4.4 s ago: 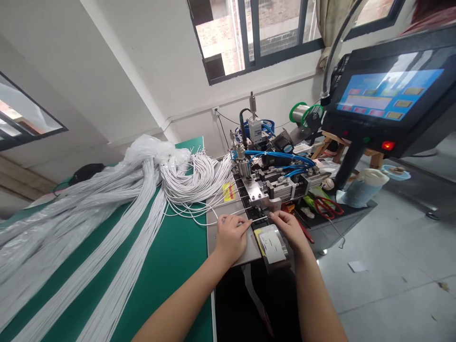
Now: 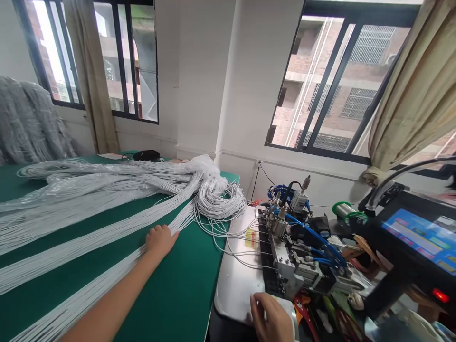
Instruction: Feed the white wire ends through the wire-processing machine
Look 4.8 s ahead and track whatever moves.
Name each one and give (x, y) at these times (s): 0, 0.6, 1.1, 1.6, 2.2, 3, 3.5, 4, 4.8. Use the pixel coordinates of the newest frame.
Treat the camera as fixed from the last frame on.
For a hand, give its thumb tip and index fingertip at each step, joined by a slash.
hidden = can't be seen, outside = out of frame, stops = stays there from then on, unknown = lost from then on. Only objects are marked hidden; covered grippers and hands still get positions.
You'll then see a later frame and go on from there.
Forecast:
bundle of white wires: (139, 255) (144, 253) (141, 258) (185, 293) (240, 296) (247, 264) (231, 259) (231, 256) (236, 257)
left hand: (178, 232)/(163, 231) (171, 244)/(167, 242) (165, 250)/(161, 246) (186, 286)/(180, 285) (231, 302)/(222, 312) (258, 291)/(262, 287) (263, 285)/(266, 284) (262, 279)/(263, 282) (265, 280)/(263, 284)
right hand: (253, 300)/(253, 304) (255, 299)/(255, 304) (257, 298)/(257, 302) (258, 301)/(255, 307) (207, 278)/(208, 270) (279, 315)/(270, 323) (287, 310)/(287, 314) (290, 282)/(289, 289) (291, 294)/(291, 300)

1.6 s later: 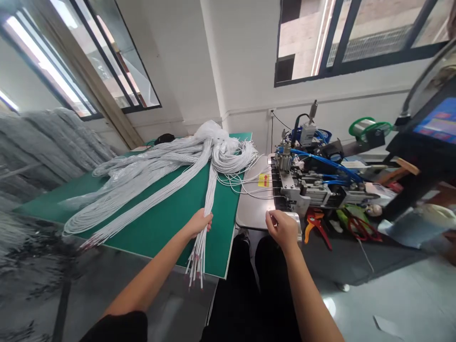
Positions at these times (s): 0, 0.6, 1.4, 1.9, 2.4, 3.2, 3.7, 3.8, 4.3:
bundle of white wires: (207, 211) (241, 205) (249, 190) (244, 194) (242, 191) (246, 191) (246, 193) stops
left hand: (215, 215)/(212, 215) (245, 217)/(242, 224) (271, 211)/(275, 209) (273, 207)/(278, 206) (272, 202)/(274, 205) (274, 202)/(273, 206) (272, 203)/(276, 207) (272, 202)/(278, 205) (272, 209)/(279, 207)
right hand: (268, 215)/(267, 219) (226, 206)/(229, 205) (282, 218)/(276, 224) (292, 217)/(294, 220) (295, 200)/(296, 205) (297, 208)/(299, 212) (296, 203)/(298, 207) (297, 204)/(299, 210) (294, 204)/(299, 213)

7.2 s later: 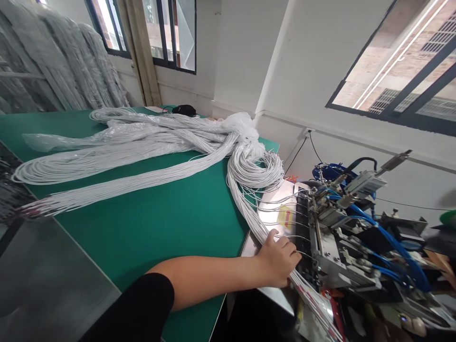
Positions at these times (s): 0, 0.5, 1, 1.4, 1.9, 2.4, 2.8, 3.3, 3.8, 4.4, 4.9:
left hand: (292, 273)/(298, 256) (294, 272)/(297, 257) (299, 270)/(299, 259) (299, 270)/(299, 259) (300, 268)/(304, 265) (296, 272)/(303, 270) (299, 276)/(307, 268) (297, 277)/(308, 273) (284, 277)/(309, 278) (289, 280)/(301, 275) (293, 275)/(305, 267)

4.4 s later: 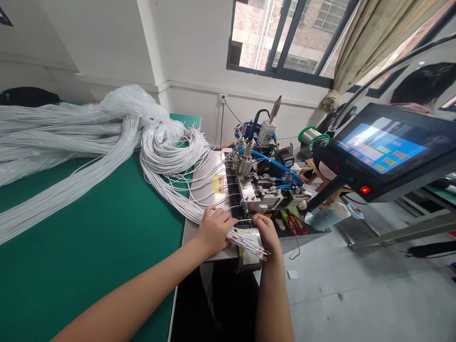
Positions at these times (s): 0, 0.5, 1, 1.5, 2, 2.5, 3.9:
right hand: (253, 218)/(257, 226) (262, 225)/(259, 229) (251, 225)/(249, 229) (252, 216)/(251, 221) (256, 218)/(256, 225) (253, 217)/(257, 225) (246, 231)/(243, 230)

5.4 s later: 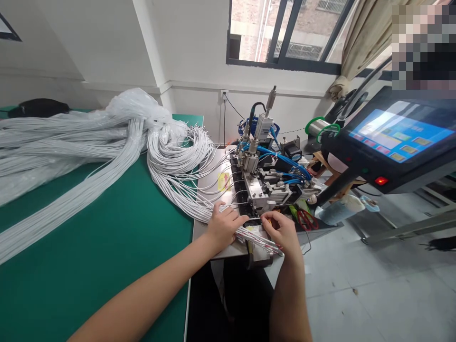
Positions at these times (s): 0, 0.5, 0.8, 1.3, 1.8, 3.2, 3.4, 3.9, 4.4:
single white wire: hidden hidden hidden hidden (260, 230) (253, 216) (252, 217) hidden hidden
right hand: (263, 219)/(261, 220) (263, 214)/(265, 221) (262, 213)/(265, 221) (268, 213)/(268, 223) (268, 237)/(267, 233) (263, 214)/(265, 221) (262, 215)/(264, 221) (264, 215)/(265, 225) (271, 220)/(269, 223)

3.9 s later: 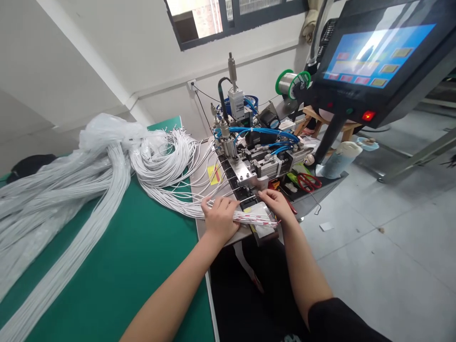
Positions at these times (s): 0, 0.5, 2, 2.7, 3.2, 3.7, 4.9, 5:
right hand: (259, 194)/(263, 202) (264, 196)/(264, 200) (260, 196)/(258, 197) (257, 192)/(260, 198) (257, 194)/(261, 200) (270, 194)/(270, 199) (260, 193)/(256, 195) (260, 193)/(255, 194)

